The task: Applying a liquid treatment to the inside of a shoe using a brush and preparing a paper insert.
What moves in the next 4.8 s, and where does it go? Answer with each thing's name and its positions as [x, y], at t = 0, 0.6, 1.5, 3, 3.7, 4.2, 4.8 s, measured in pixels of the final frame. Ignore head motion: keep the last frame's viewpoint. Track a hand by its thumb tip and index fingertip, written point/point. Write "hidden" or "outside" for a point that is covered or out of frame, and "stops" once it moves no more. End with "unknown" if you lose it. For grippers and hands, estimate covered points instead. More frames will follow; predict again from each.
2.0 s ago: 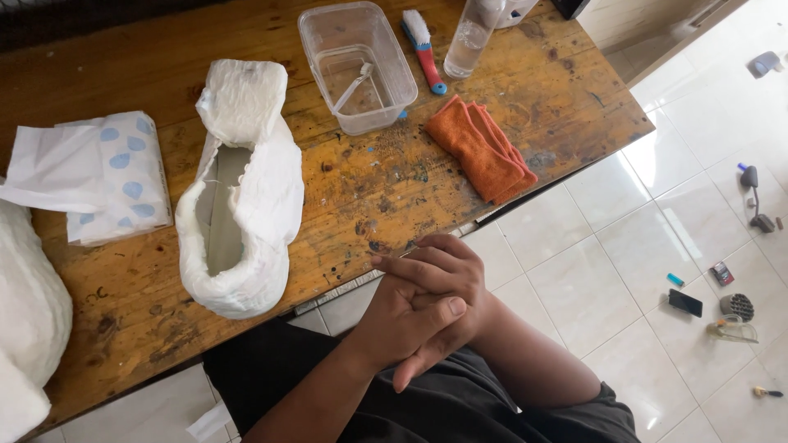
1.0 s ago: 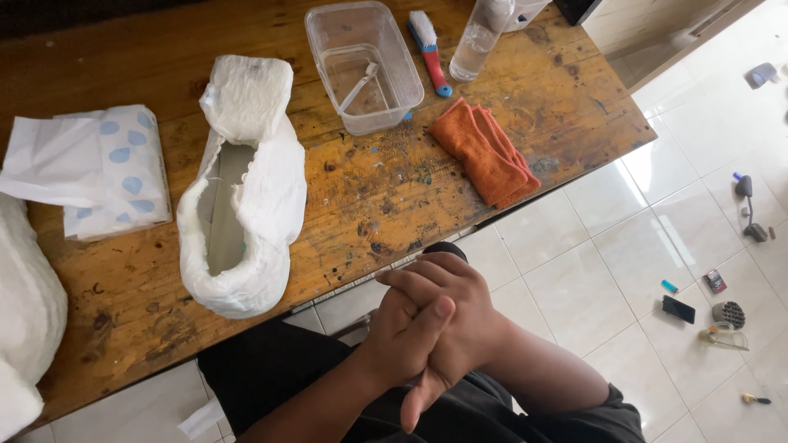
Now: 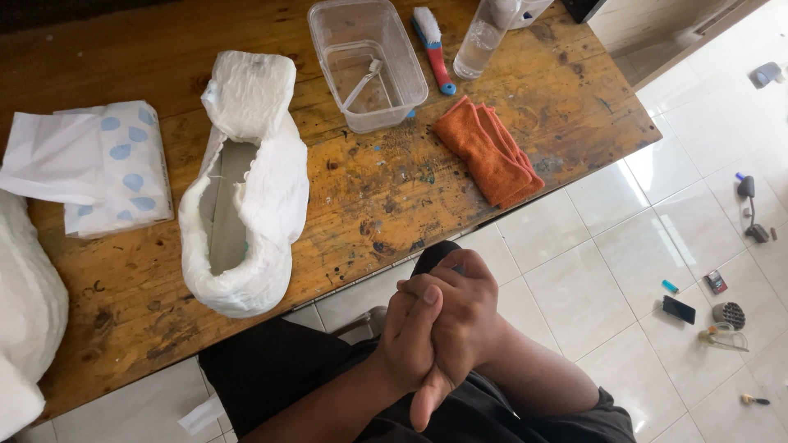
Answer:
left hand: [431, 290]/[456, 310] [424, 287]/[445, 305] [438, 281]/[434, 216] [438, 299]/[436, 325] [409, 298]/[409, 235] [436, 352]/[473, 288] [449, 330]/[461, 330]
right hand: [425, 421]/[403, 300] [414, 403]/[396, 292] [384, 285]/[397, 256] [358, 391]/[357, 306] [452, 390]/[479, 246] [446, 410]/[445, 387] [451, 402]/[415, 386]

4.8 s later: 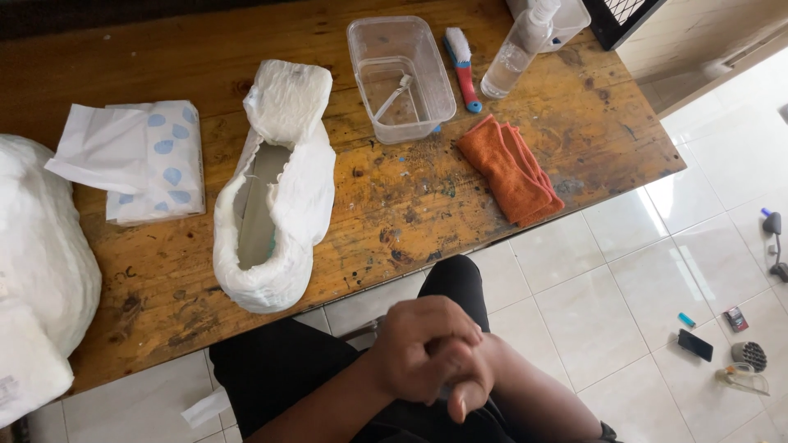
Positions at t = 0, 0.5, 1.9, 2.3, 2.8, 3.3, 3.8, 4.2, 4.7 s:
left hand: [463, 339]/[474, 340] [437, 405]/[473, 340] [394, 373]/[400, 390] [435, 406]/[474, 353] [459, 389]/[481, 362] [444, 366]/[467, 330] outside/[397, 383] [402, 367]/[409, 297] [409, 374]/[403, 294]
right hand: [459, 412]/[422, 395] [443, 409]/[414, 377] outside/[408, 312] [428, 421]/[397, 300] outside [397, 326]/[344, 317] [412, 361]/[374, 337] [415, 326]/[393, 275] [442, 291]/[458, 207]

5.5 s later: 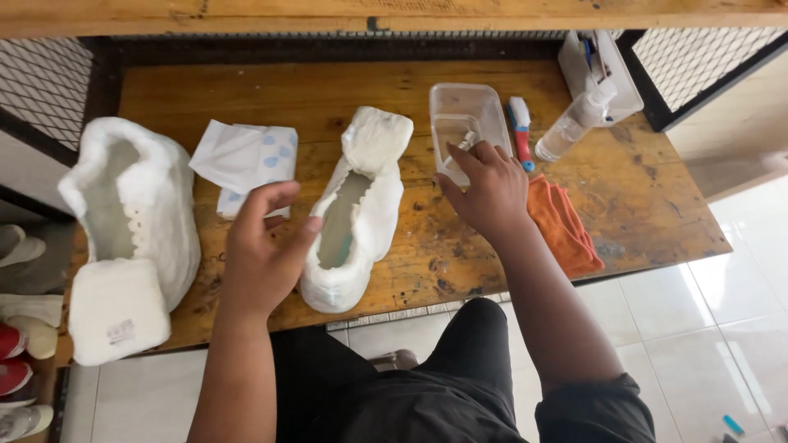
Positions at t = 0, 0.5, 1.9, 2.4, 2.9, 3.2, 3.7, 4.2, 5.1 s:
white tissue-wrapped shoe: [355, 213] [352, 212] [366, 203] [349, 204] [346, 202] stops
clear toothbrush: [461, 146] [468, 139] [497, 155] [486, 153] [419, 210] [417, 209] [421, 209] [411, 202] [378, 239]
left hand: [319, 218]/[292, 185] [325, 211]/[316, 193] [324, 189]/[320, 179] [302, 182]/[301, 177] [296, 186]/[298, 183] [296, 185]/[299, 183] [296, 185]/[299, 183] [297, 184]/[300, 183] [298, 178]/[299, 186]
right hand: [441, 178]/[450, 151] [455, 162]/[456, 151] [505, 172]/[507, 166] [513, 187]/[516, 190] [436, 256]/[432, 246] [428, 259]/[424, 247] [424, 262]/[418, 245] [434, 259]/[424, 239] [404, 292]/[400, 276]

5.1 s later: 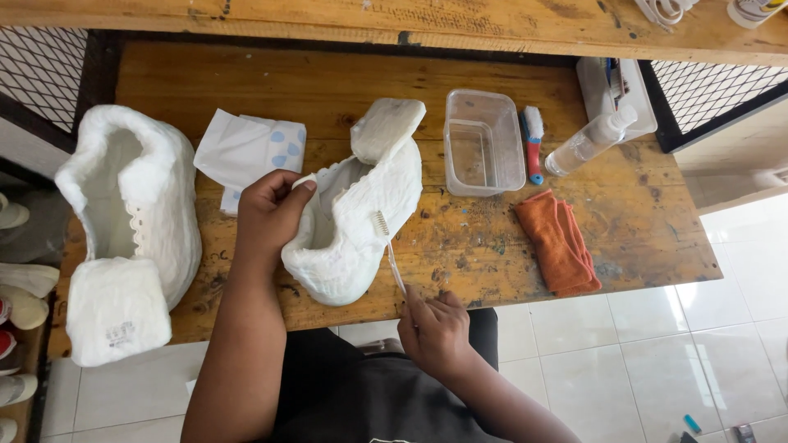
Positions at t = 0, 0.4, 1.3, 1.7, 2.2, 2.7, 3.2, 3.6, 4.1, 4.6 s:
clear toothbrush: [392, 257] [382, 271] [387, 281] [390, 276] [400, 265] [416, 257] [421, 246] [426, 238] [436, 226] [512, 167]
right hand: [410, 306]/[407, 289] [402, 314]/[396, 296] [400, 329]/[396, 307] [399, 328]/[398, 305] [406, 319]/[400, 295] [411, 308]/[410, 279] [416, 293]/[412, 270] [419, 281]/[410, 262] [433, 282]/[420, 265] [537, 190]/[533, 176]

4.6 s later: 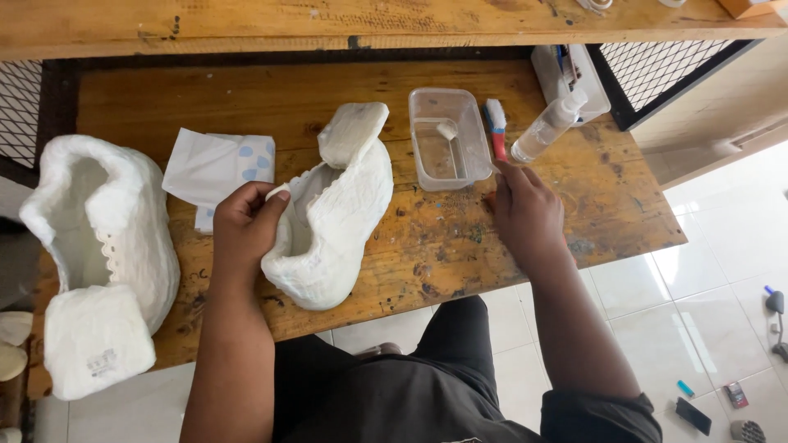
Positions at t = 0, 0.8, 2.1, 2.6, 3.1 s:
clear toothbrush: [475, 155] [429, 181] [394, 196] [382, 218] [380, 234]
left hand: [279, 196]/[281, 193] [283, 191]/[278, 176] stops
right hand: [501, 175]/[496, 162] [467, 212]/[457, 200] [423, 222]/[414, 211] [409, 254]/[401, 242] [404, 275]/[397, 266]

